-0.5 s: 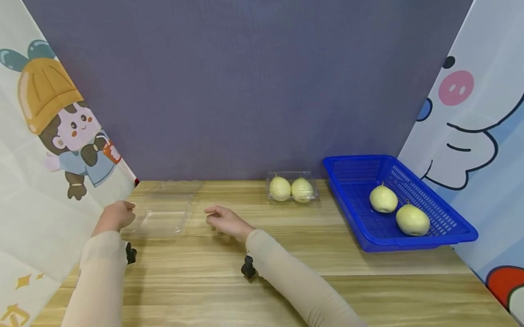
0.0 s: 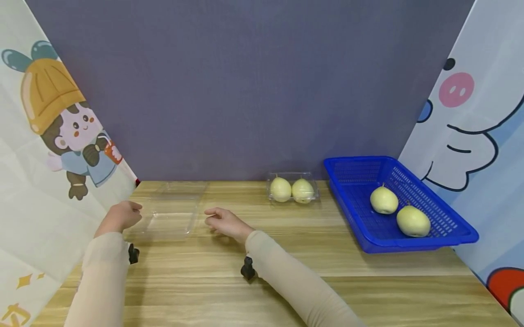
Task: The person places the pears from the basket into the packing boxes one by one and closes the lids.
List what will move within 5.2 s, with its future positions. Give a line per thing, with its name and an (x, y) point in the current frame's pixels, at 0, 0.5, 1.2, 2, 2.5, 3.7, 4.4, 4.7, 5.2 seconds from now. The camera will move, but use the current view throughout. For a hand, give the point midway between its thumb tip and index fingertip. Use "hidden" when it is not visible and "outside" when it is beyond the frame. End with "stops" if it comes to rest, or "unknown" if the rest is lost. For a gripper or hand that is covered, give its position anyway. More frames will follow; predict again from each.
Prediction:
clear plastic clamshell box: hidden (178, 210) (183, 211) (188, 212) (193, 211) (205, 211) (212, 210) (217, 211) (223, 210)
right hand: (205, 218) (204, 219) (206, 219) (211, 219) (216, 220) (229, 219) (237, 220) (240, 220) (248, 220)

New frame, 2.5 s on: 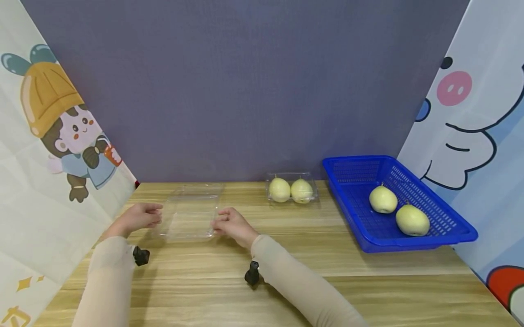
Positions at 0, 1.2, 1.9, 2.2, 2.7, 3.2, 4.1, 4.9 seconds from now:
clear plastic clamshell box: (192, 212) (204, 212) (211, 211) (216, 211) (222, 211) (226, 211) (234, 212) (234, 212)
right hand: (215, 220) (228, 219) (236, 220) (239, 220) (247, 221) (252, 221) (260, 223) (262, 224)

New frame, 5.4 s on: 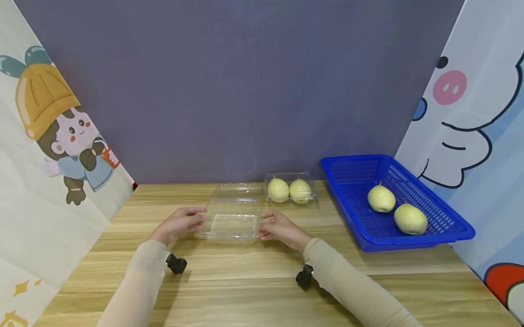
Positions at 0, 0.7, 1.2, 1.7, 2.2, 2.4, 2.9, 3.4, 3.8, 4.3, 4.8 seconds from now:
right hand: (261, 224) (263, 222) (268, 218) (275, 206) (285, 193) (289, 189) (304, 179) (325, 175) (339, 174) (353, 179) (363, 184)

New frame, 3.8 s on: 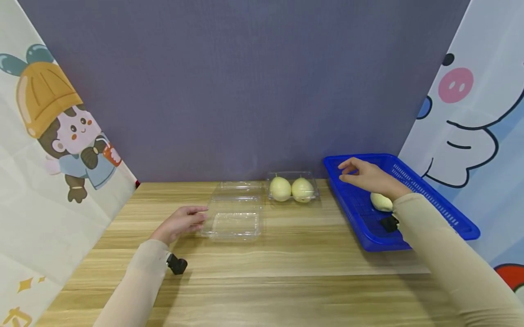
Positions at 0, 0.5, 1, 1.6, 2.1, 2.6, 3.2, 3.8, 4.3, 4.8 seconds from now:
right hand: (342, 173) (356, 178) (366, 183) (376, 191) (381, 194) (380, 197) (376, 199) (375, 202) (376, 200) (375, 197)

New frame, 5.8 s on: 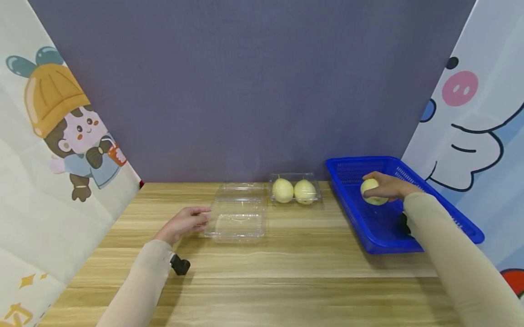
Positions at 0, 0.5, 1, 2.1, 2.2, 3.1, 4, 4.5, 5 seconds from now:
pale yellow pear: (374, 192) (370, 188) (363, 182) (342, 180) (339, 180) (321, 187) (296, 195) (278, 200) (265, 203)
right hand: (368, 188) (363, 183) (357, 178) (336, 178) (334, 178) (315, 186) (291, 193) (273, 200) (259, 204)

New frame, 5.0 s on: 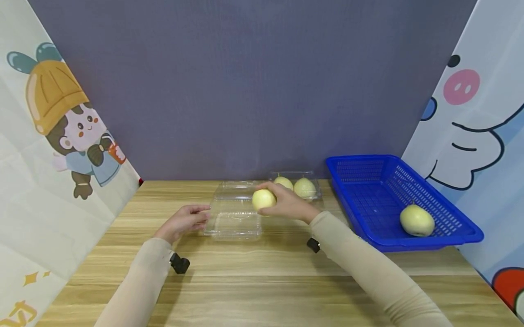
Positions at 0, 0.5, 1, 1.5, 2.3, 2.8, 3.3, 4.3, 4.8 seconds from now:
pale yellow pear: (264, 202) (249, 208) (241, 211) (235, 214) (226, 218) (224, 217) stops
right hand: (258, 202) (243, 208) (235, 210) (227, 214) (219, 217) (217, 216) (217, 217) (219, 213) (224, 209)

